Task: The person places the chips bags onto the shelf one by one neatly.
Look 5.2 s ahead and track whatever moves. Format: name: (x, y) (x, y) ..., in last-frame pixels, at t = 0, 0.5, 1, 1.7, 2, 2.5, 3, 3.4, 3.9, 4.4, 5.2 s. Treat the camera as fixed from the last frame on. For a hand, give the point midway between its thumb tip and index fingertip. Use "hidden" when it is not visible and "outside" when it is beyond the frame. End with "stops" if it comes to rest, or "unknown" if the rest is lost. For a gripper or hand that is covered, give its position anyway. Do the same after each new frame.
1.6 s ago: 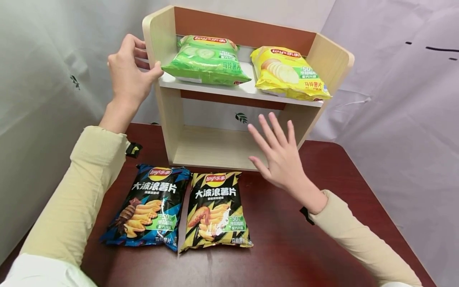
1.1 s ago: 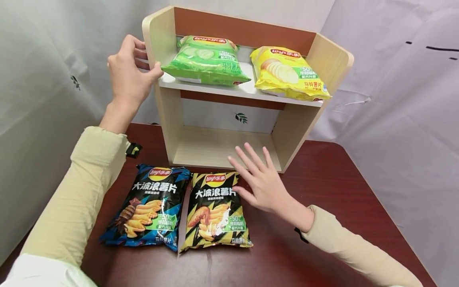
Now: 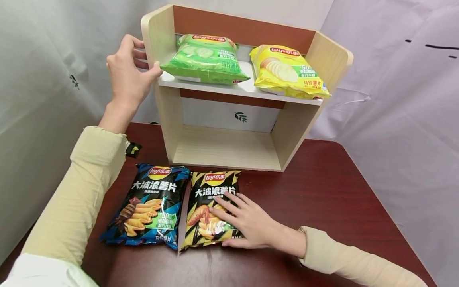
black and yellow chips bag: (214, 209) (213, 209) (215, 207) (217, 205) (219, 204) (220, 201) (222, 196) (222, 196) (226, 192) (222, 177) (210, 154)
right hand: (212, 229) (213, 232) (220, 228) (223, 223) (226, 218) (228, 208) (228, 205) (230, 204) (235, 199) (231, 182) (216, 154)

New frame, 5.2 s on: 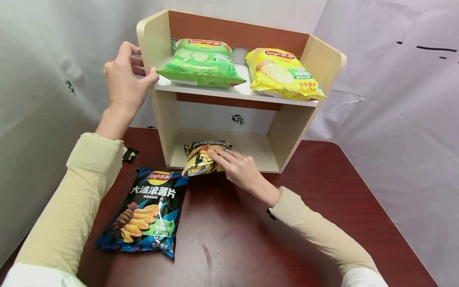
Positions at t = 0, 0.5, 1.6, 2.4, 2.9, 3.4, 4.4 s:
black and yellow chips bag: (207, 157) (205, 155) (202, 149) (199, 145) stops
right hand: (213, 157) (210, 153) (201, 157) (200, 161) (204, 162) (200, 163) (178, 184)

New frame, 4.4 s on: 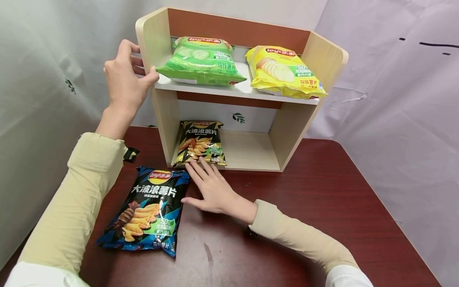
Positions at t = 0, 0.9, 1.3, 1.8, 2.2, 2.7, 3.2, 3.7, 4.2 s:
black and blue chips bag: (149, 210) (149, 210) (152, 210) (156, 215) (158, 215) (160, 214) (167, 215) (179, 213) (188, 221)
right hand: (179, 183) (150, 247) (153, 245) (164, 240) (160, 228) (161, 225) (170, 220) (183, 214) (193, 224)

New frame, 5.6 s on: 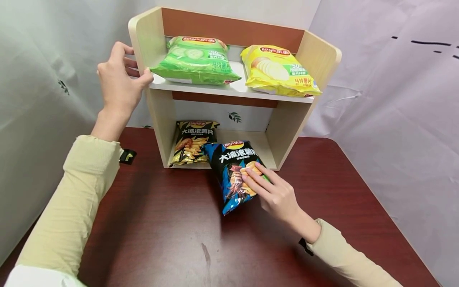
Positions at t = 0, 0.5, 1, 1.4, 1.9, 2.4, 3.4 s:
black and blue chips bag: (237, 171) (245, 164) (249, 162) (248, 164) (248, 160) (249, 153) (249, 147)
right hand: (248, 182) (255, 171) (256, 168) (253, 169) (252, 167) (253, 163) (249, 163)

